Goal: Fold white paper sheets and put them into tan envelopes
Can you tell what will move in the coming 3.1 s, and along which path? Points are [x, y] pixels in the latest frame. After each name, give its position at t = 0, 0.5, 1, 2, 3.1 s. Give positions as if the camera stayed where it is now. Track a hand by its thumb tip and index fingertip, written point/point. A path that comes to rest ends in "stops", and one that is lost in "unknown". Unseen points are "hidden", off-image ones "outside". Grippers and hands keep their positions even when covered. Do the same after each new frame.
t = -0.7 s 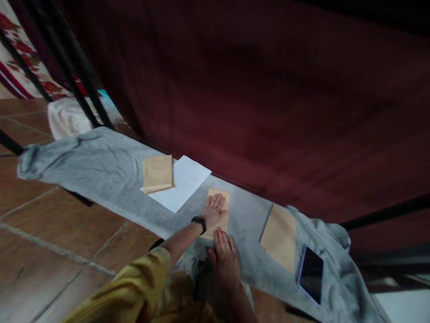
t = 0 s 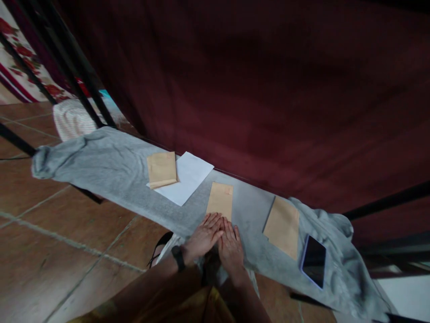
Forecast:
left hand: [222, 233]/[225, 220] [215, 243]/[220, 227] [213, 240]/[214, 223] [233, 203]/[233, 193] [215, 240]/[222, 225]
right hand: [221, 238]/[220, 224] [218, 243]/[218, 228] [226, 244]/[226, 229] [227, 242]/[226, 228] [212, 240]/[217, 223]

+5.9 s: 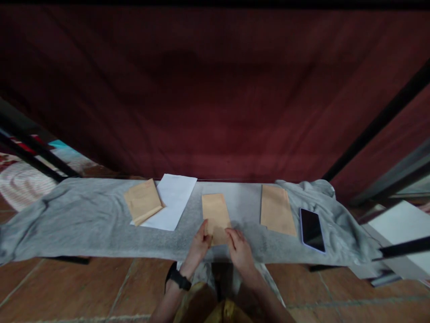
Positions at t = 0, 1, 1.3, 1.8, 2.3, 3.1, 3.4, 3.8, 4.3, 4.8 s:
left hand: [211, 235]/[209, 220] [223, 206]/[219, 196] [224, 207]/[219, 197] [219, 226]/[220, 213] [215, 234]/[219, 220] [212, 230]/[209, 215] [207, 230]/[203, 216] [218, 219]/[216, 207] stops
right hand: [228, 237]/[223, 233] [221, 241]/[221, 227] [221, 241]/[222, 227] [222, 241]/[222, 227] [209, 223]/[210, 213] [217, 226]/[218, 213] [226, 225]/[226, 213] [226, 226]/[225, 214] [216, 209]/[214, 202] [220, 207]/[221, 198]

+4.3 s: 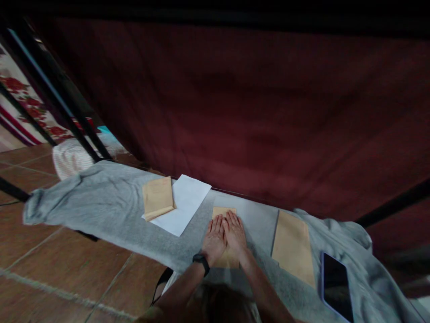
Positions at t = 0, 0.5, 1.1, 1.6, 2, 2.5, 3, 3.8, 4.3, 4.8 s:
tan envelope: [224, 236] [225, 238] [223, 236] [224, 232] [225, 231] [226, 236] [226, 234] [226, 233] [227, 220] [231, 238]
left hand: [223, 235]/[226, 221] [224, 234]/[224, 220] [224, 232]/[222, 218] [224, 262]/[226, 245] [230, 251]/[232, 236] [234, 231]/[236, 220] [218, 278]/[228, 261] [221, 264]/[228, 254] [220, 235]/[222, 236] [228, 266]/[233, 281]
right hand: [226, 224]/[225, 216] [230, 222]/[232, 213] [231, 250]/[231, 236] [232, 257]/[232, 242] [232, 275]/[230, 257] [235, 277]/[229, 264] [239, 280]/[231, 265] [241, 264]/[235, 256] [243, 264]/[245, 247] [234, 280]/[234, 261]

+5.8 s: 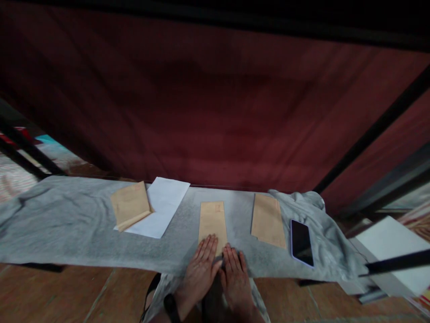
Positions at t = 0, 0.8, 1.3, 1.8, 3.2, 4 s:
tan envelope: [213, 226] [213, 226] [212, 227] [232, 224] [223, 227] [224, 223]
left hand: [218, 261]/[218, 241] [213, 246]/[209, 231] unknown
right hand: [221, 269]/[222, 251] [220, 269]/[224, 249] [220, 269]/[224, 249] [231, 243]/[222, 246] [225, 262]/[229, 244] [226, 240]/[226, 229]

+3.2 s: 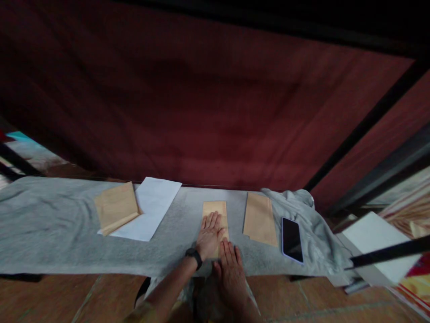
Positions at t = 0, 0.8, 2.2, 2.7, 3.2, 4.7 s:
tan envelope: [215, 228] [222, 223] [228, 230] [257, 238] [288, 219] [279, 216]
left hand: [223, 230]/[221, 217] [211, 265]/[217, 248] [209, 248]/[207, 241] [230, 254]/[227, 250] [249, 229]/[246, 226] [251, 234]/[252, 227]
right hand: [217, 264]/[220, 245] [218, 241]/[218, 229] [229, 265]/[230, 248] unknown

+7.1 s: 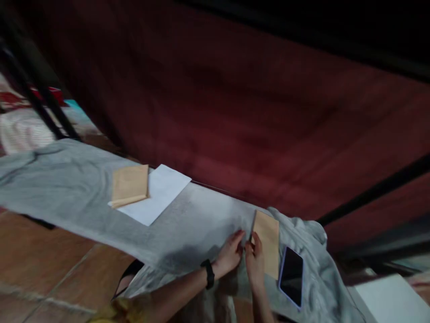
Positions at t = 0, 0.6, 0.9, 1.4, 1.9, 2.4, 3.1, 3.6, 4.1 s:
white paper sheet: [157, 194] [159, 193] [159, 191] [162, 194] [164, 206] [196, 232] [204, 227] stops
left hand: [240, 250]/[248, 234] [149, 228]/[151, 218] [144, 227]/[153, 223] [145, 219]/[146, 220] [170, 235]/[176, 234] [210, 279]/[215, 266] [191, 266]/[196, 247] [192, 246]/[197, 230] [205, 227]/[207, 214]
right hand: [249, 243]/[250, 233] [215, 260]/[215, 245] [214, 264]/[216, 247] [213, 268]/[214, 251] [213, 265]/[213, 251] [215, 251]/[214, 245] [224, 247]/[226, 236] [203, 238]/[207, 226] [214, 236]/[220, 224]

